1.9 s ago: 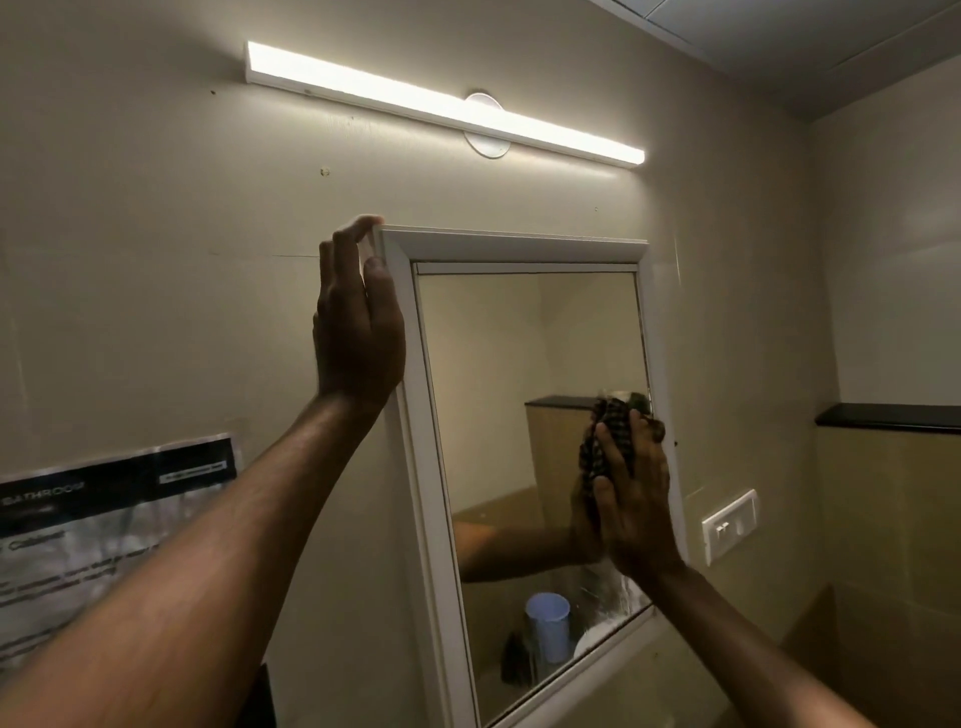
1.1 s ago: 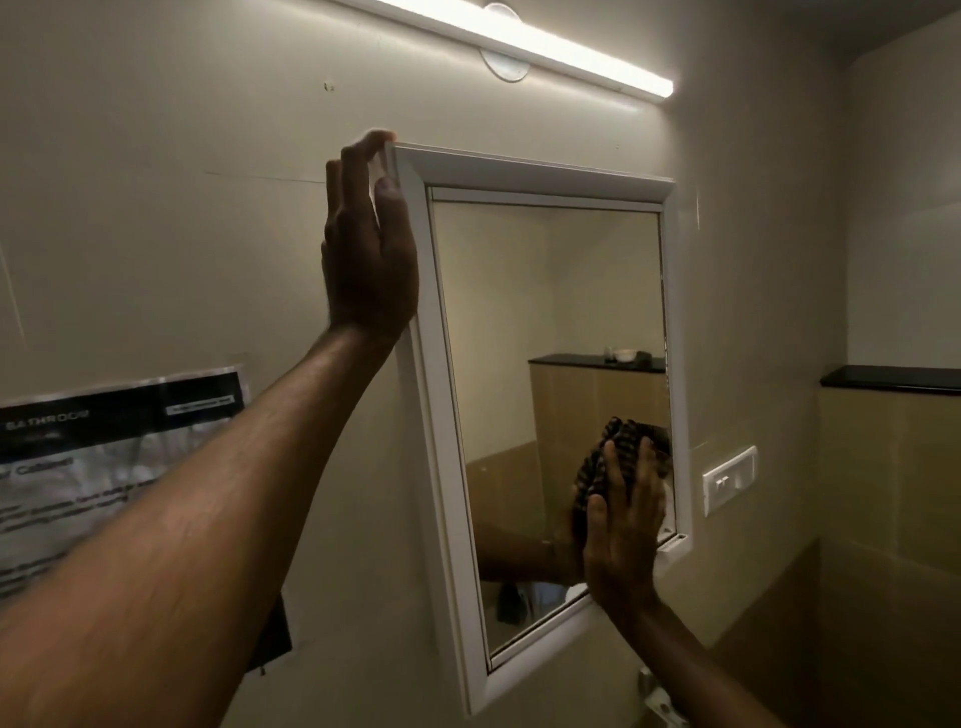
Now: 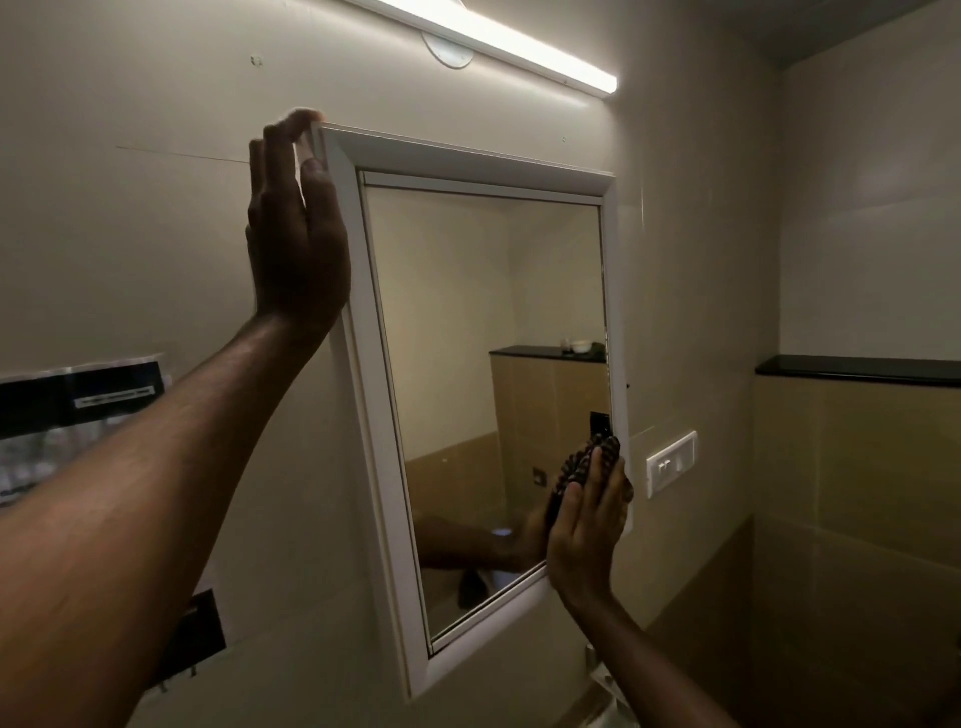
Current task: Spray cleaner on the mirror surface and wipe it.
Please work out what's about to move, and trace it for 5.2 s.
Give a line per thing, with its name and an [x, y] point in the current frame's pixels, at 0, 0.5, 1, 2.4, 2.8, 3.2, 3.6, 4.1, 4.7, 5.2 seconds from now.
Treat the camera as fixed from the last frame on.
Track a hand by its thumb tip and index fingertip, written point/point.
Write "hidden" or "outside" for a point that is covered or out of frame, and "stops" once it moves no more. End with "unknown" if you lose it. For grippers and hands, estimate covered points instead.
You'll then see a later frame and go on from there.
dark checkered cloth: [590, 471] [592, 481] [500, 564] [552, 559] [435, 664] [419, 574] [383, 351] [352, 150] [504, 174] [603, 188]
left hand: [308, 156]/[304, 124] [306, 159]/[302, 124] [307, 160]/[303, 125] [300, 157]/[291, 115] [299, 154]/[306, 123] [276, 153]/[307, 121] [273, 149]/[309, 117] [261, 129]/[299, 113] [308, 101]/[307, 129] [312, 96]/[312, 128]
right hand: [577, 483]/[602, 446] [581, 481]/[607, 462] [471, 584]/[502, 534] [528, 581]/[561, 539] [404, 688]/[420, 645] [378, 606]/[385, 552] [336, 412]/[351, 331] [315, 217]/[316, 136] [485, 208]/[492, 148] [585, 195]/[599, 160]

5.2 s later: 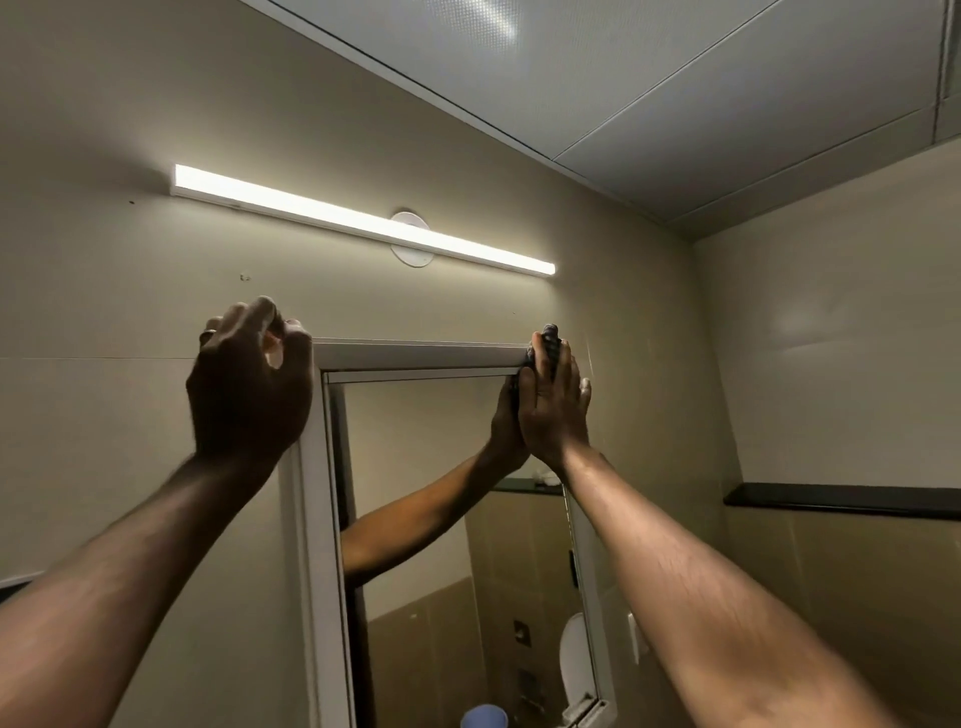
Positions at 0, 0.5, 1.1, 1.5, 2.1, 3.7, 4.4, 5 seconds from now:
dark checkered cloth: [547, 362] [555, 404] [583, 588] [596, 672] [597, 709] hidden outside outside
left hand: [286, 321]/[284, 343] [286, 323]/[283, 339] [280, 323]/[277, 337] [278, 324]/[273, 329] [281, 324]/[275, 327] [282, 350]/[288, 343] [285, 354]/[288, 343] [183, 553]/[204, 484]
right hand: [530, 369]/[542, 337] [545, 413]/[554, 383] [572, 599]/[575, 559] [586, 684]/[593, 634] [577, 700]/[598, 684] unknown

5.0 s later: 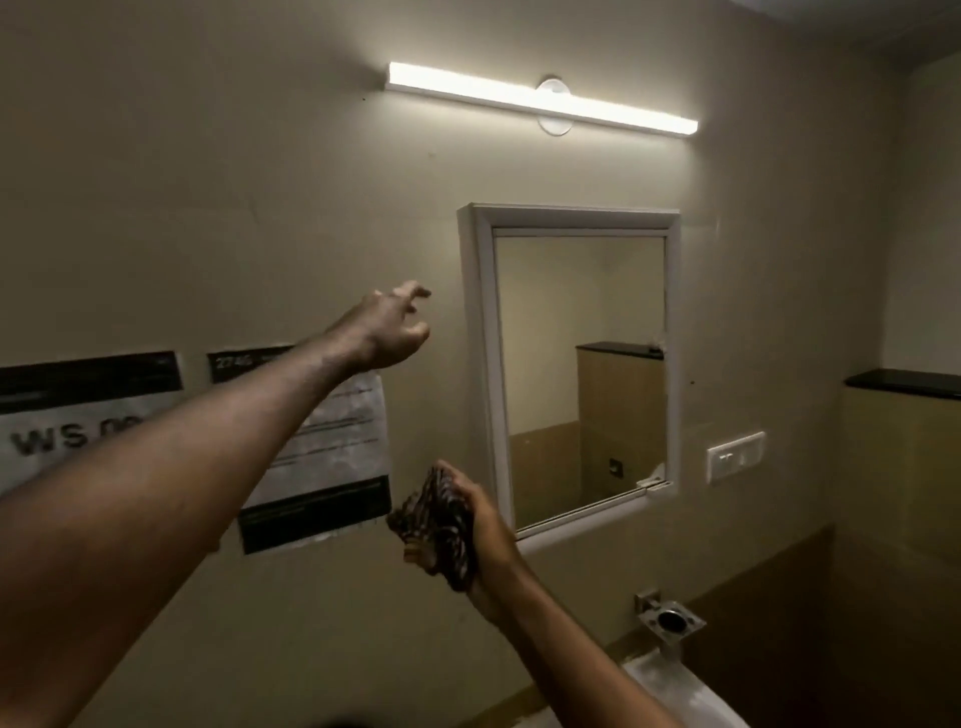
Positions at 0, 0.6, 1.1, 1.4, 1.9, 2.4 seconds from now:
dark checkered cloth: [437, 524] [255, 659] outside outside outside outside
left hand: [426, 328]/[428, 295] [224, 660]/[243, 669] outside outside outside outside
right hand: [450, 477]/[418, 472] [264, 646]/[221, 657] outside outside outside outside

